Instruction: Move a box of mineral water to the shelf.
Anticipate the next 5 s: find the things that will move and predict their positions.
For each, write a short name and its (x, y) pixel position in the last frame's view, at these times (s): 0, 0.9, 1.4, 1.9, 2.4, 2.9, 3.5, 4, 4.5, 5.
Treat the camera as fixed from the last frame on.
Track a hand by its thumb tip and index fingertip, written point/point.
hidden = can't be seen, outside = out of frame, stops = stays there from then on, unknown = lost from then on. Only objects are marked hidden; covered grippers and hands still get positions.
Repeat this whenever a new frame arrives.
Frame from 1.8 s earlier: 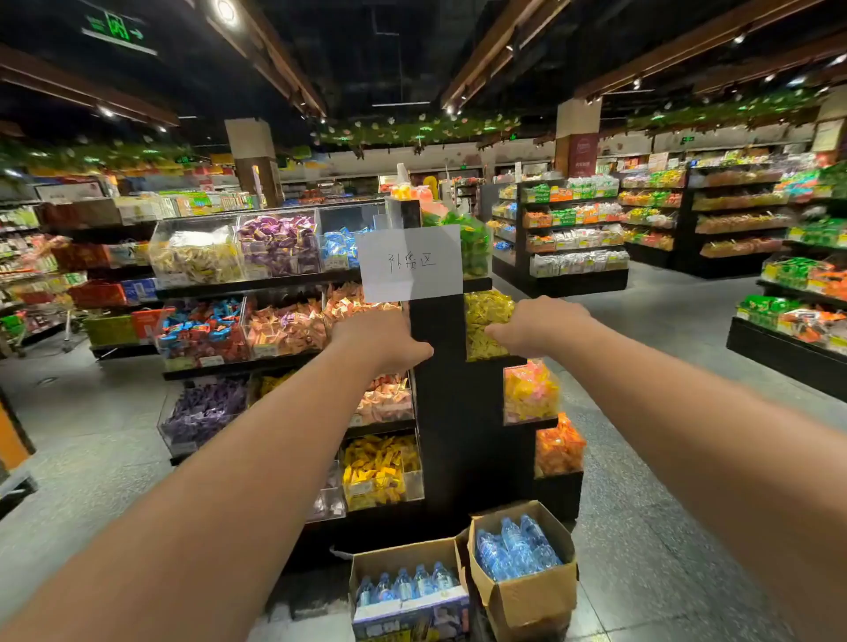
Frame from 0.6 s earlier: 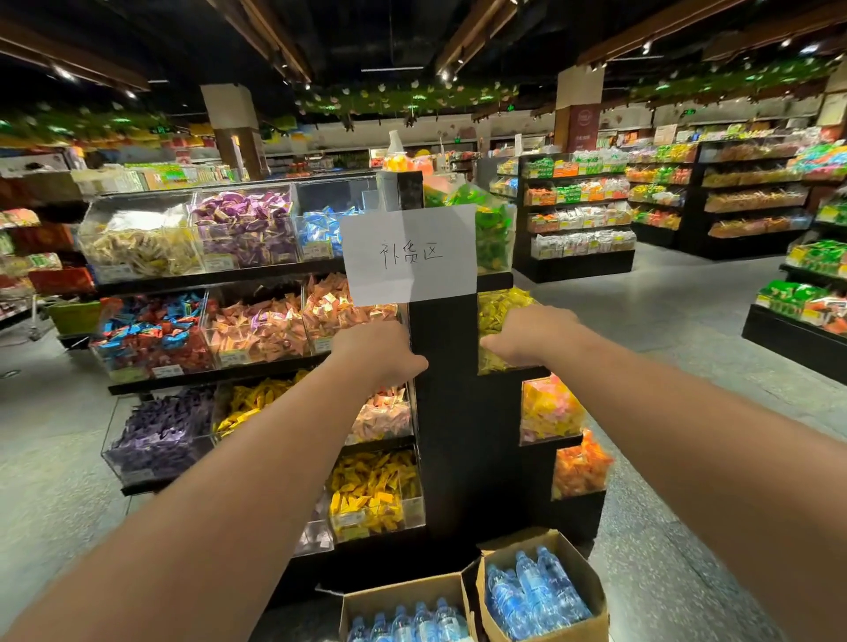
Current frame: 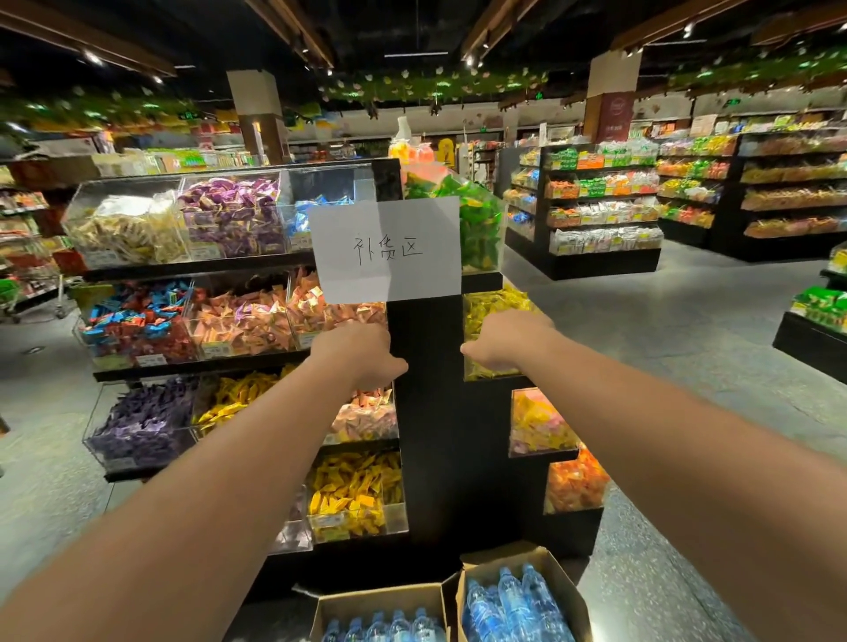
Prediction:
long printed cardboard box of water bottles: (381, 621) (381, 621) (381, 621) (381, 621) (381, 621) (381, 621) (381, 621) (378, 634) (381, 639) outside
small water bottle with blue cap and label: hidden hidden hidden hidden hidden hidden (379, 598) (391, 629) (396, 632) (398, 637)
small water bottle with blue cap and label: hidden hidden hidden hidden hidden hidden (396, 594) (414, 629) (419, 632) (421, 636)
left hand: (405, 356)/(381, 358) (339, 344)/(325, 346) (369, 339)/(355, 341) (400, 331)/(387, 332) (380, 393)/(369, 393) (351, 519)/(343, 520) (350, 588)/(340, 594) (323, 619)/(301, 617) (315, 631)/outside (320, 636)/outside
right hand: (467, 337)/(494, 331) (391, 341)/(421, 338) (418, 336)/(442, 336) (440, 326)/(458, 327) (407, 391)/(426, 393) (393, 510)/(408, 517) (407, 588)/(414, 587) (435, 625)/(454, 617) (444, 616)/(454, 630) (443, 623)/outside

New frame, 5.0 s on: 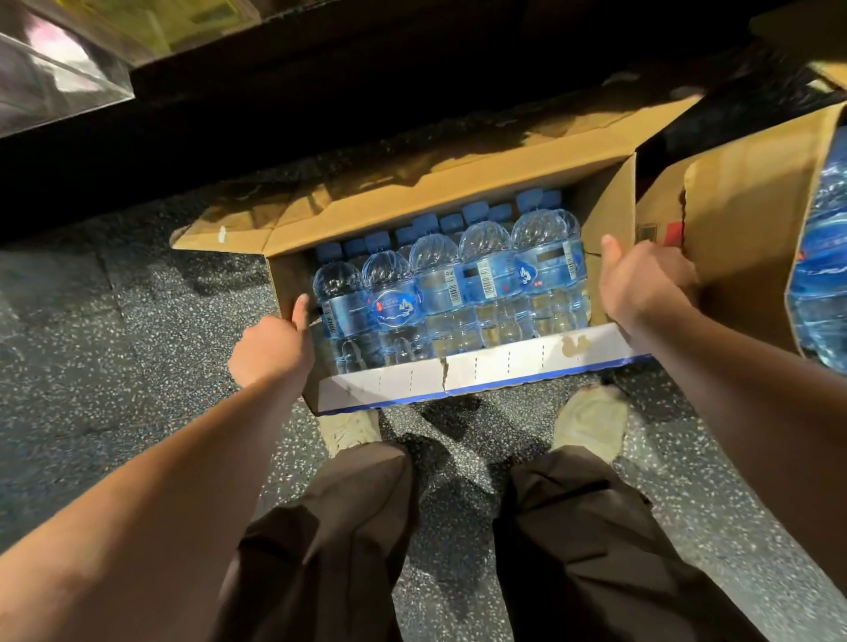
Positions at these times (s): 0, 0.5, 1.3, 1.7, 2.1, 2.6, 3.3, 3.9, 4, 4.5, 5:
long printed cardboard box of water bottles: (454, 289) (443, 324) outside hidden hidden hidden outside outside outside outside outside
small water bottle with blue cap and label: (494, 278) (482, 300) (463, 389) (497, 587) outside outside outside outside outside outside outside
small water bottle with blue cap and label: (551, 265) (541, 291) (565, 404) (619, 618) outside outside outside outside outside outside outside
left hand: (299, 292)/(276, 339) (283, 318)/(261, 347) (139, 293)/(109, 327) (79, 333)/(22, 373) (237, 599)/(149, 541) outside outside outside outside outside outside
right hand: (614, 235)/(644, 275) (611, 266)/(641, 313) (715, 400)/(716, 467) outside outside outside outside outside outside outside outside

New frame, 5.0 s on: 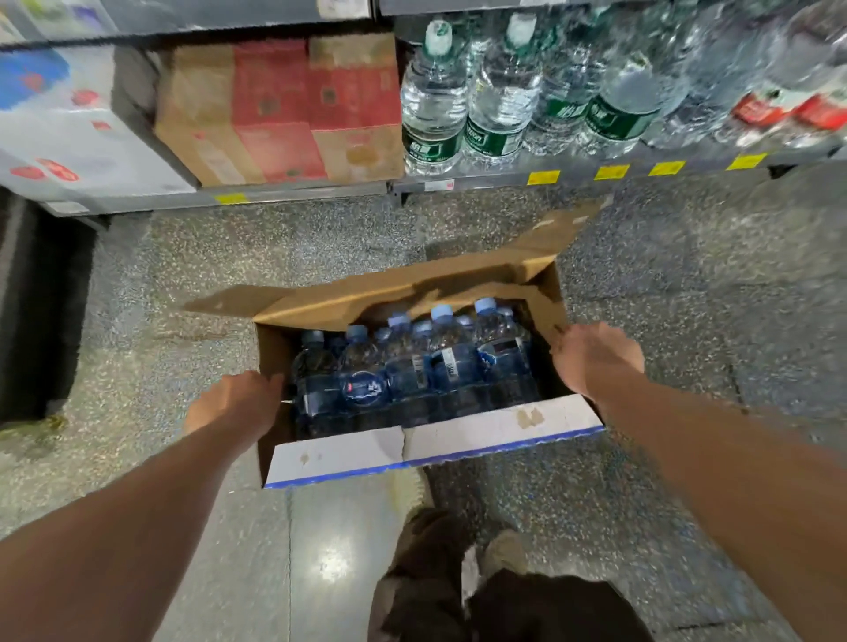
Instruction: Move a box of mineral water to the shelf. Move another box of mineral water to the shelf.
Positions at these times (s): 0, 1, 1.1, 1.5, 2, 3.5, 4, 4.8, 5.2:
long printed cardboard box of water bottles: (418, 373) (463, 263) (461, 262) (452, 258) (453, 245) (696, 147) hidden hidden hidden
small water bottle with blue cap and label: (454, 361) (489, 252) (483, 252) (472, 251) (474, 232) hidden hidden hidden hidden
small water bottle with blue cap and label: (502, 353) (520, 250) (513, 251) (496, 252) (497, 231) hidden hidden hidden hidden
left hand: (278, 367)/(255, 394) (378, 238)/(356, 254) (382, 237)/(360, 251) (384, 236)/(363, 247) (396, 225)/(384, 229) outside unknown
right hand: (570, 339)/(578, 349) (559, 239)/(575, 260) (550, 240)/(564, 258) (529, 244)/(542, 257) (519, 228)/(530, 234) outside unknown

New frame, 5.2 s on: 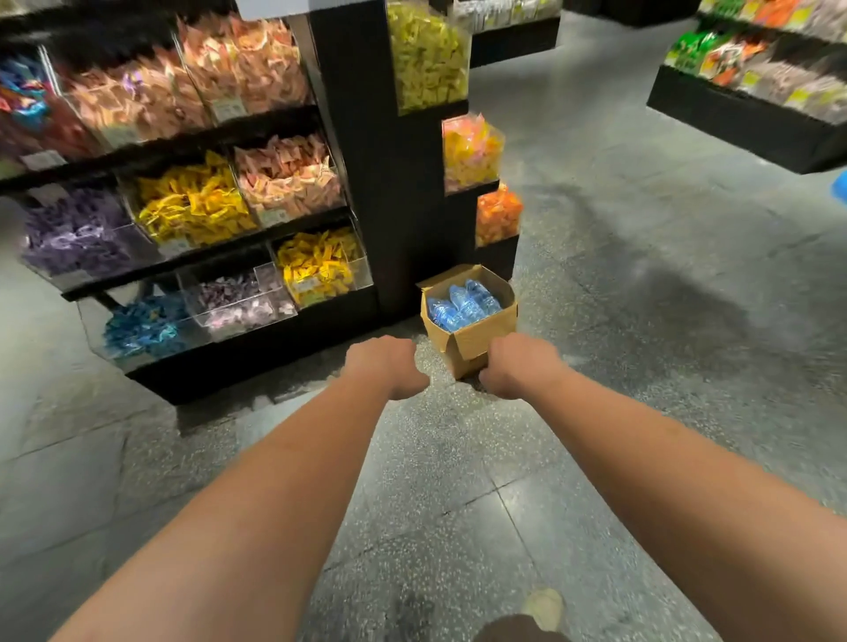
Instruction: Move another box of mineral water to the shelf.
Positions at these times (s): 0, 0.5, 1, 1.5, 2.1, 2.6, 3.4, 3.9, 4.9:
square brown cardboard box of water bottles: (468, 318) (468, 318) (468, 318) (468, 318) (468, 318) (468, 318) (466, 320) (467, 320) (499, 312)
left hand: (424, 372)/(407, 358) (488, 293)/(473, 289) (478, 255)/(465, 256) (465, 243)/(454, 250) (461, 253)/(452, 257) (454, 293)/(442, 291) (426, 322)/(416, 334) (428, 319)/(418, 331) (460, 280)/(448, 284)
right hand: (492, 365)/(496, 363) (538, 281)/(538, 281) (518, 256)/(522, 261) (496, 235)/(499, 239) (492, 243)/(493, 250) (488, 273)/(490, 272) (498, 285)/(503, 286) (500, 284)/(509, 286) (559, 306)/(565, 314)

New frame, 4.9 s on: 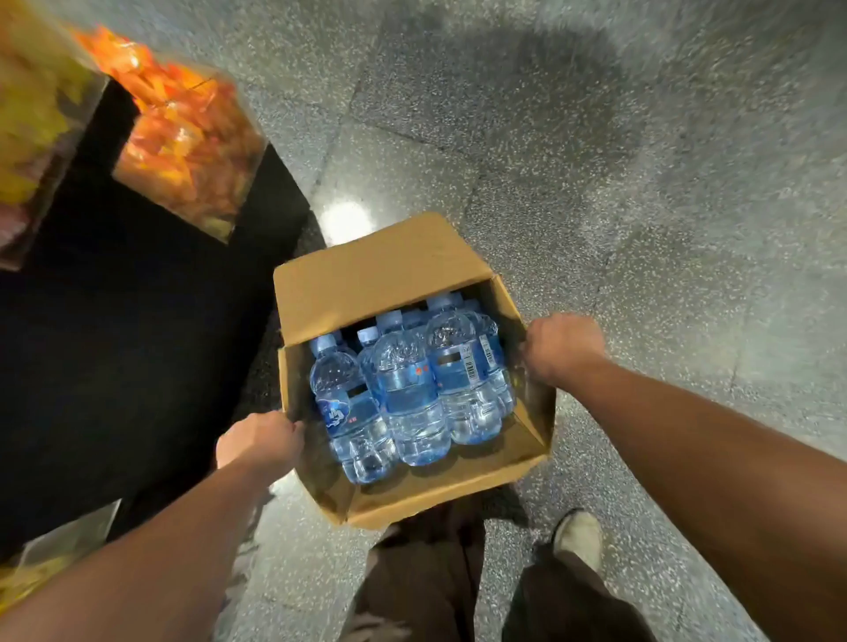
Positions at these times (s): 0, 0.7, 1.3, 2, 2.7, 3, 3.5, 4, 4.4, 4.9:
square brown cardboard box of water bottles: (414, 390) (659, 481) outside outside outside outside outside outside outside outside
left hand: (298, 415)/(281, 436) (633, 427)/(589, 417) outside outside outside outside outside outside outside outside
right hand: (528, 334)/(541, 333) outside/(842, 572) outside outside outside outside outside outside outside outside

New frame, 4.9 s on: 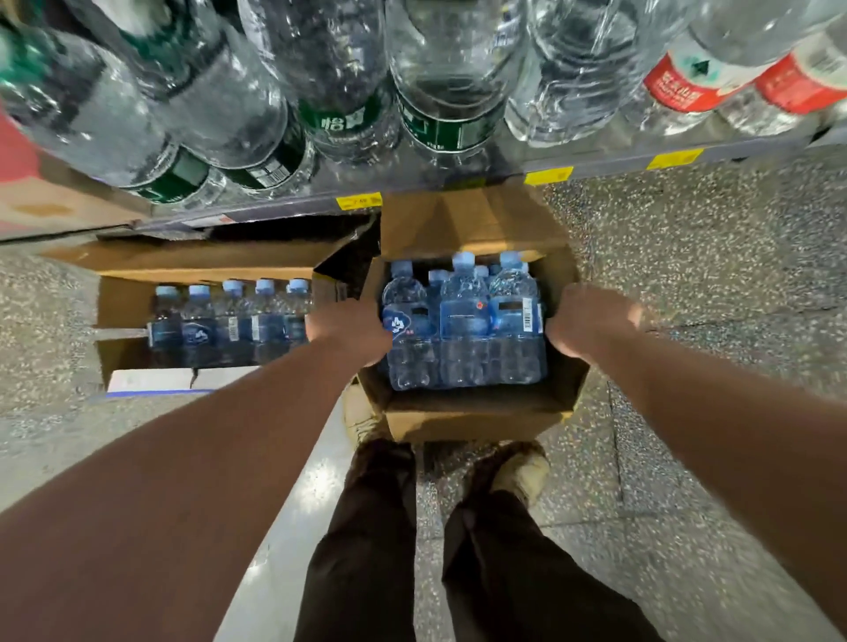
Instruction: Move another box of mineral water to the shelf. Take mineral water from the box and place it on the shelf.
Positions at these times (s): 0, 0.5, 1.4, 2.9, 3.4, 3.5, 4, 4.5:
small water bottle with blue cap and label: (266, 323) (266, 323) (266, 323) (268, 316) (262, 323) (249, 325) (169, 332) outside
small water bottle with blue cap and label: (298, 318) (298, 318) (298, 318) (307, 327) (306, 327) (292, 327) (215, 323) outside
left hand: (373, 329)/(361, 326) (280, 359)/(262, 313) (92, 370)/(90, 325) (280, 327)/(251, 298) (268, 327)/(264, 308) (253, 327)/(253, 310) (177, 313)/(176, 303) outside
right hand: (570, 324)/(580, 311) (375, 342)/(398, 288) (163, 349)/(198, 321) (271, 341)/(316, 326) (278, 348)/(303, 329) (272, 349)/(282, 337) (173, 340)/(197, 327) outside

